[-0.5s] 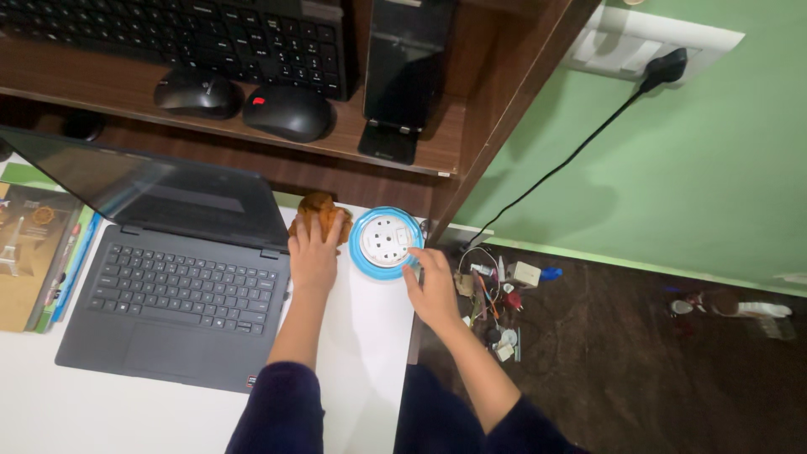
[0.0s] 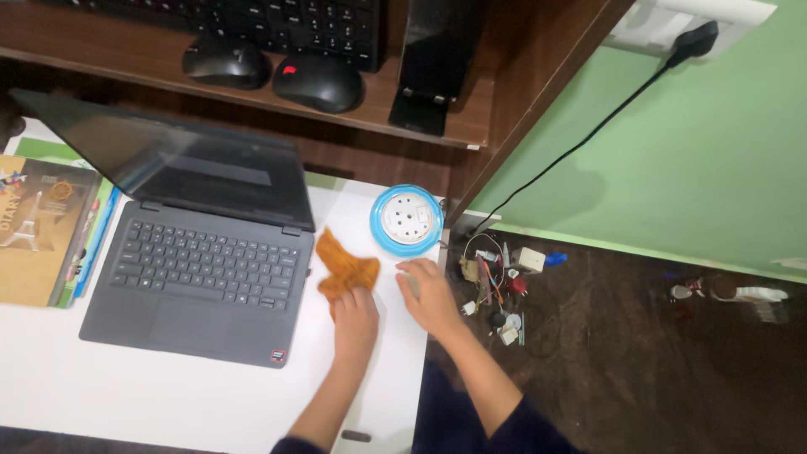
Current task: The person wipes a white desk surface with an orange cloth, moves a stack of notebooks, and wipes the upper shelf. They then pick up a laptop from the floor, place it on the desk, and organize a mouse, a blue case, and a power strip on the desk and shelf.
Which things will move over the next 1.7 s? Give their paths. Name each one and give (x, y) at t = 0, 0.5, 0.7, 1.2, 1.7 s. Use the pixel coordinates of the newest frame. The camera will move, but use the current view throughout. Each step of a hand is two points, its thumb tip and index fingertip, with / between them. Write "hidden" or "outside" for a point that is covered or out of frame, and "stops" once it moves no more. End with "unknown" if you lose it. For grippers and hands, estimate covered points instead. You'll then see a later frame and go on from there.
orange cloth: (345, 270) (370, 332) (379, 333) (392, 376) (376, 425)
left hand: (361, 307)/(357, 296) (350, 372)/(334, 336) (342, 365)/(332, 333) (336, 363)/(336, 336) (339, 362)/(341, 338)
right hand: (399, 278)/(399, 267) (360, 330)/(364, 297) (378, 329)/(394, 294) (395, 368)/(381, 337) (365, 435)/(371, 391)

